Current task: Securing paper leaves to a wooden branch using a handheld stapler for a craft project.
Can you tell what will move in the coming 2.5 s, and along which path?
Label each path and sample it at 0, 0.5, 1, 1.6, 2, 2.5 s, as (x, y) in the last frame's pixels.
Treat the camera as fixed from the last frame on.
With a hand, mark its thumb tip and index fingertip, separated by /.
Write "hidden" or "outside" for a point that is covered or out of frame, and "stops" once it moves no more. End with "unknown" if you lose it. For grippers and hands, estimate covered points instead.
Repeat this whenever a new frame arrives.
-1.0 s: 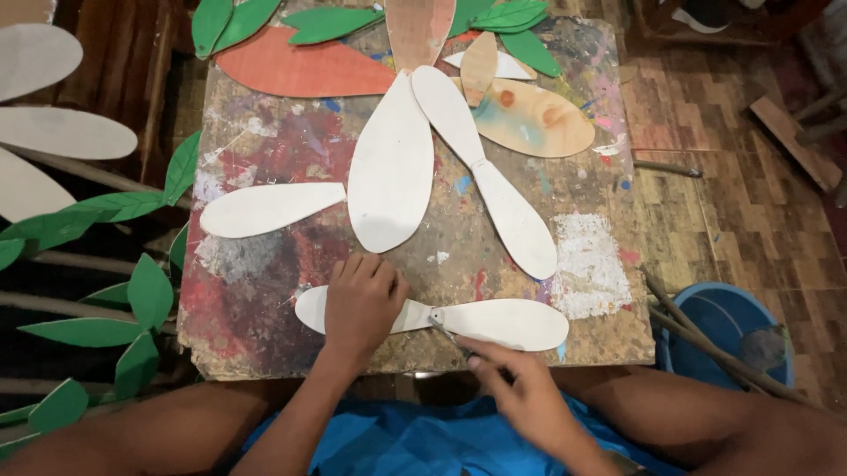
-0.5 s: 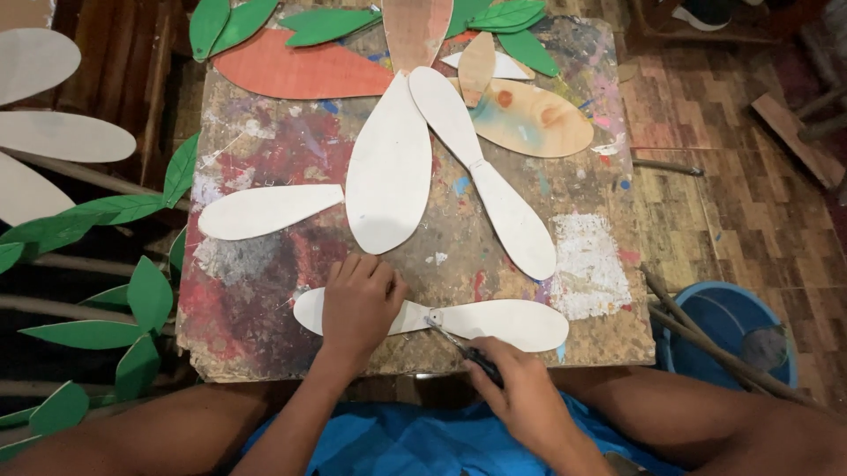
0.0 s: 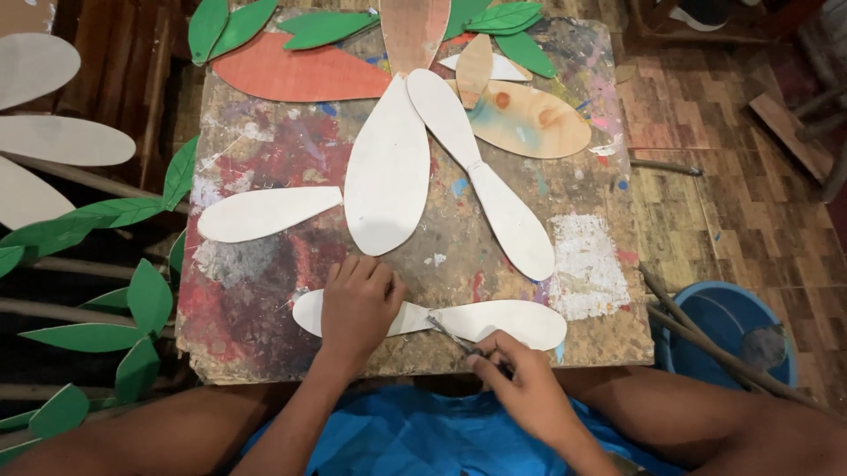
black-handled metal hand tool: (470, 349) (474, 347) (475, 347) (474, 342) (478, 339) (479, 332)
left hand: (396, 278)/(387, 283) (436, 324)/(399, 306) (430, 321)/(399, 315) (430, 317)/(398, 310) (432, 314)/(399, 313) (439, 314)/(399, 308)
right hand: (472, 364)/(471, 365) (472, 363)/(472, 361) (475, 366)/(484, 361) (477, 362)/(485, 343) (481, 359)/(482, 350) (484, 347)/(486, 336)

